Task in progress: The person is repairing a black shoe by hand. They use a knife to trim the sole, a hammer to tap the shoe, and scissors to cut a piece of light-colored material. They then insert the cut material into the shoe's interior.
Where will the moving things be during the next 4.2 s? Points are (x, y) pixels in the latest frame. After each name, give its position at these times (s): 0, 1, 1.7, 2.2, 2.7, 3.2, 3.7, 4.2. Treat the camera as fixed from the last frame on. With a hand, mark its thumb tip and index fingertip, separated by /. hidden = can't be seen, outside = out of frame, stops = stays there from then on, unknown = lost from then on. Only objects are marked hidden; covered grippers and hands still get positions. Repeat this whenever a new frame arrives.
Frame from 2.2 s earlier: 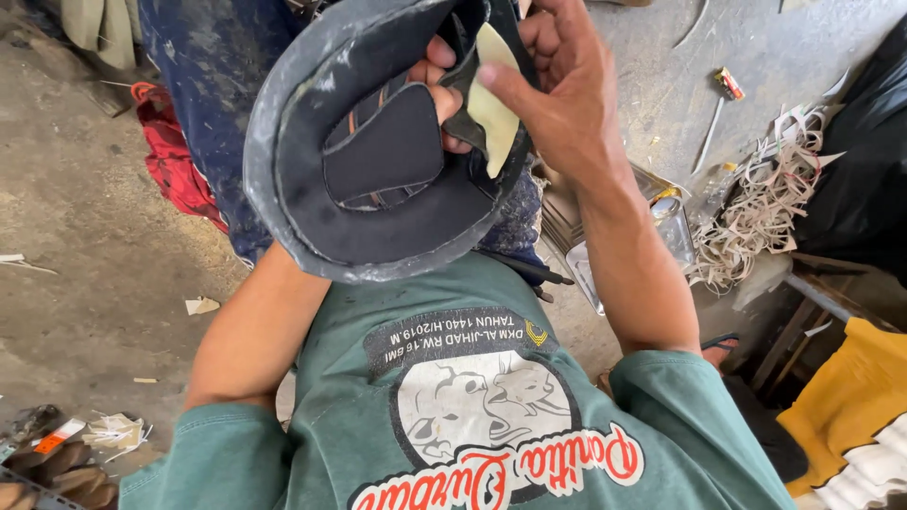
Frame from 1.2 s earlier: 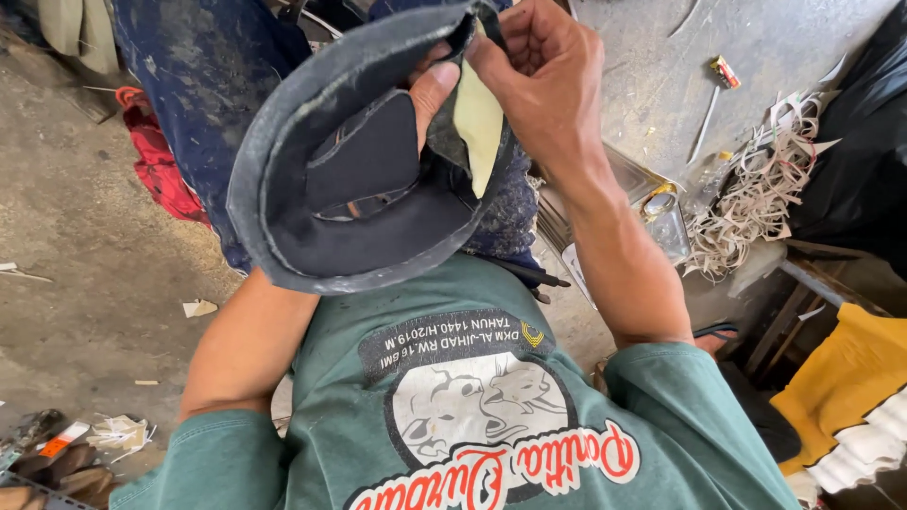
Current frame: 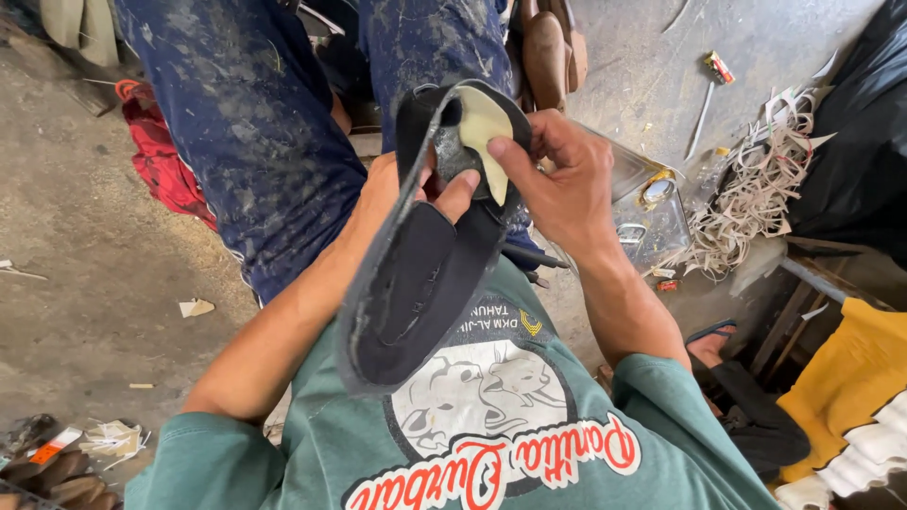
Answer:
black shoe upper: (425, 241) (434, 247) (351, 352) (364, 353) (365, 373) (376, 400) (409, 368) (402, 402)
cream-colored heel insert: (486, 135) (476, 133) (410, 244) (418, 254) (430, 270) (449, 311) (399, 250) hidden
left hand: (475, 182)/(436, 204) (496, 165)/(462, 208) (357, 237)/(362, 194) (343, 240)/(361, 228) (359, 243)/(362, 224) (393, 277)/(366, 224) (354, 246)/(353, 221) (375, 274)/(379, 251)
right hand: (493, 143)/(512, 149) (492, 167)/(506, 170) (391, 241)/(417, 229) (386, 257)/(412, 225) (393, 255)/(415, 259) (405, 253)/(390, 242) (376, 258)/(400, 260) (390, 268)/(393, 252)

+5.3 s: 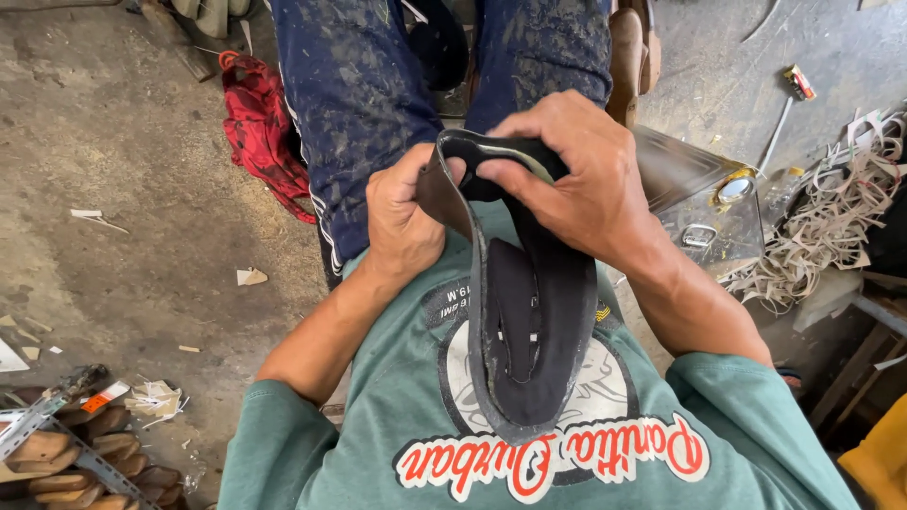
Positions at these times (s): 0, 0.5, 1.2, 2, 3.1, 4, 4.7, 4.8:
black shoe upper: (522, 280) (501, 272) (510, 264) (518, 270) (499, 262) (514, 257) (453, 241) (460, 247)
cream-colored heel insert: (517, 159) (505, 149) (496, 144) hidden hidden hidden hidden hidden
left hand: (458, 165)/(455, 182) (469, 149)/(467, 142) (453, 153)/(420, 203) (494, 176)/(478, 178) (460, 139)/(460, 144) (457, 142)/(471, 175) (509, 160)/(499, 129) (516, 164)/(502, 120)
right hand: (485, 159)/(496, 138) (523, 147)/(544, 114) (485, 166)/(508, 93) (489, 113)/(490, 130) (486, 154)/(506, 150) (525, 137)/(520, 145) (537, 138)/(535, 150) (535, 141)/(537, 141)

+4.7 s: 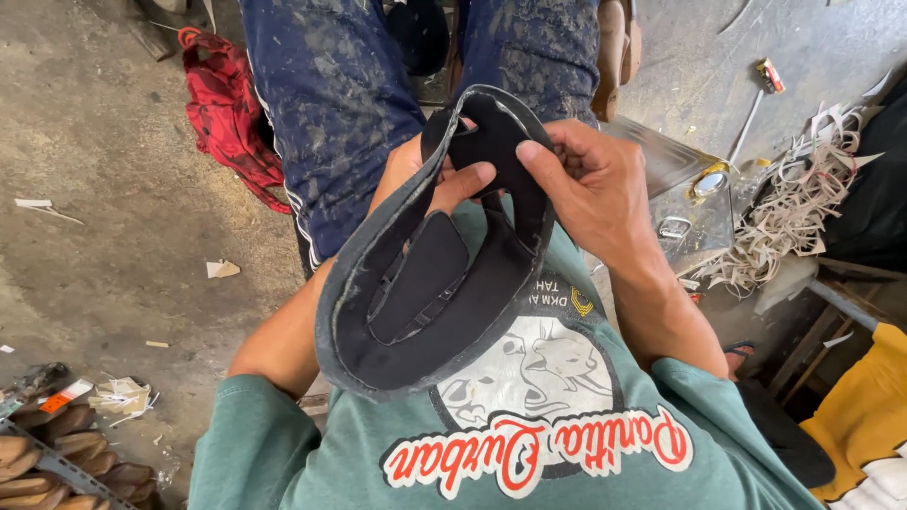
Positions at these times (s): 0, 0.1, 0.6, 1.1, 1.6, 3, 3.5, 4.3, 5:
black shoe upper: (442, 248) (449, 255) (433, 245) (443, 239) (407, 223) (462, 244) (441, 251) (418, 239) (418, 237)
cream-colored heel insert: hidden hidden hidden hidden hidden (529, 155) (532, 166) (527, 175) (518, 158)
left hand: (500, 167)/(488, 133) (507, 171)/(491, 125) (521, 176)/(505, 186) (516, 162)/(510, 163) (489, 163)/(490, 164) (524, 178)/(486, 176) (494, 172)/(457, 193) (486, 183)/(482, 216) (503, 211)/(472, 225)
right hand: (528, 144)/(525, 157) (525, 148)/(527, 147) (542, 151)/(535, 148) (530, 153)/(523, 154) (555, 139)/(542, 144) (537, 146)/(543, 135) (533, 148)/(548, 116) (542, 154)/(559, 118) (512, 177)/(518, 184)

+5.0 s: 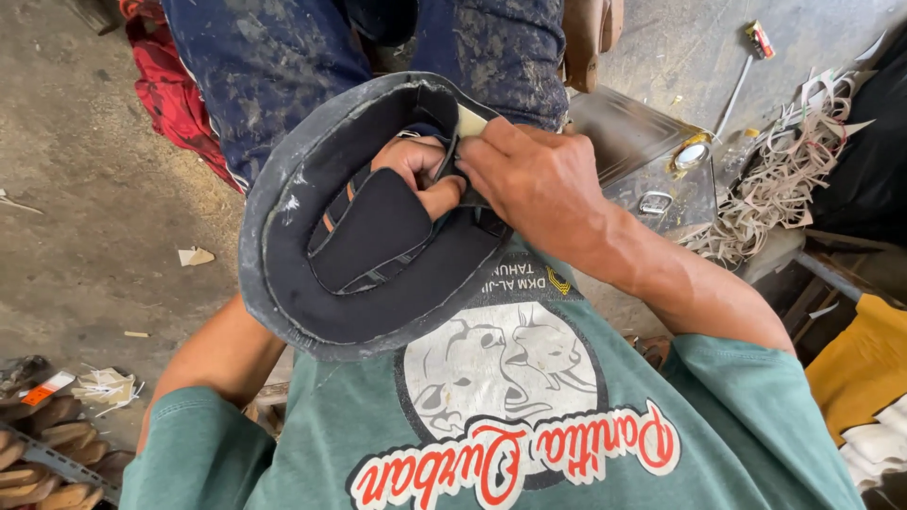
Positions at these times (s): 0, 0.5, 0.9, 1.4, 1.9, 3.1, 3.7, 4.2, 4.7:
black shoe upper: (371, 220) (388, 230) (383, 238) (378, 253) (396, 272) (383, 283) (398, 279) (398, 278) (412, 268)
cream-colored heel insert: (472, 130) (487, 162) (480, 161) (493, 174) (502, 164) (437, 114) (472, 131) (425, 99) (416, 72)
left hand: (466, 190)/(433, 206) (451, 187)/(423, 213) (455, 179)/(426, 215) (465, 199)/(454, 191) (485, 199)/(482, 184) (368, 114)/(382, 113) (424, 131)/(417, 112) (368, 110)/(385, 99) (404, 107)/(408, 113)
right hand: (465, 152)/(474, 160) (488, 150)/(490, 148) (488, 168)/(468, 161) (478, 174)/(495, 172) (485, 171)/(477, 122) (454, 137)/(483, 72) (493, 70)/(465, 16) (425, 128)/(475, 66) (430, 99)/(432, 69)

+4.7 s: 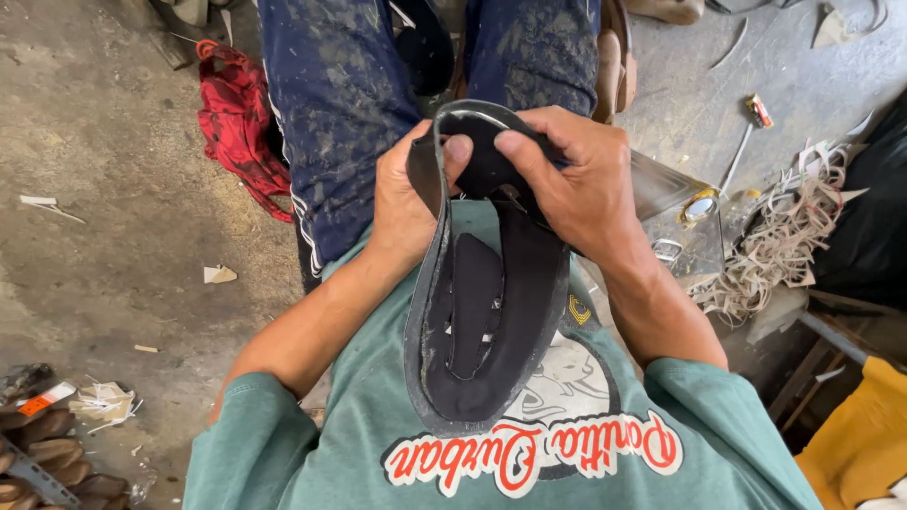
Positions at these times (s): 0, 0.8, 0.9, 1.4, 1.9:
black shoe upper: (485, 269) (456, 180) stops
shiny metal tin: hidden outside outside (298, 26) (334, 72)
clear plastic bag with yellowish residue: hidden hidden hidden (481, 3) (448, 10)
left hand: (471, 144)/(470, 150) outside outside (322, 146)/(222, 105) (529, 70)/outside
right hand: (497, 139)/(500, 116) (636, 426)/(694, 381) (647, 368)/(709, 296) (650, 9)/outside outside

